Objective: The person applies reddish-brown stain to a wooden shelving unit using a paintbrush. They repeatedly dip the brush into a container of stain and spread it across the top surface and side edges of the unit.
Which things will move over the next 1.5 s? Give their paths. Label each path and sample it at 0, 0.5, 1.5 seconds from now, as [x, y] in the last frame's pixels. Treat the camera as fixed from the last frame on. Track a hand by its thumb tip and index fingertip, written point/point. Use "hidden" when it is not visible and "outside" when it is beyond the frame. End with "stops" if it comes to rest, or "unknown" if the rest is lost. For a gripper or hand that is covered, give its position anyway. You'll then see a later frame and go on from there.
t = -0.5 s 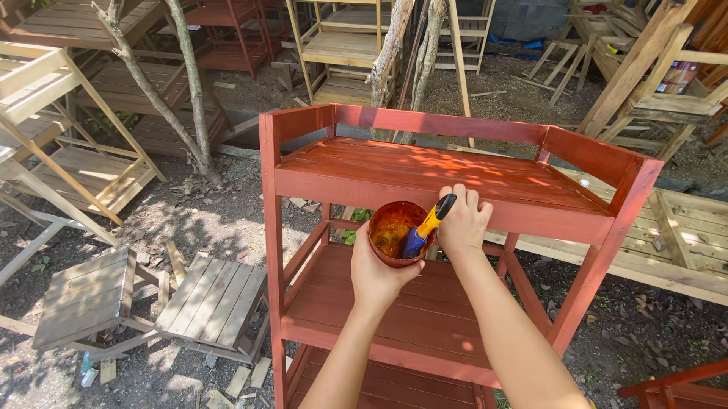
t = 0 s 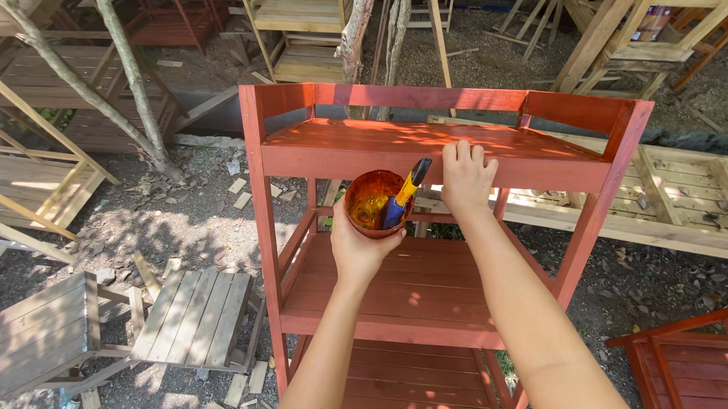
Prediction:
round red stain container: [378, 203] [382, 187] [423, 239]
paintbrush with yellow, blue and black handle: [405, 193] [408, 180] [447, 235]
left hand: [404, 230]/[359, 191] [404, 212]/[366, 175] [432, 268]/[395, 214]
right hand: [457, 179]/[451, 154] [454, 159]/[449, 136] [443, 249]/[450, 222]

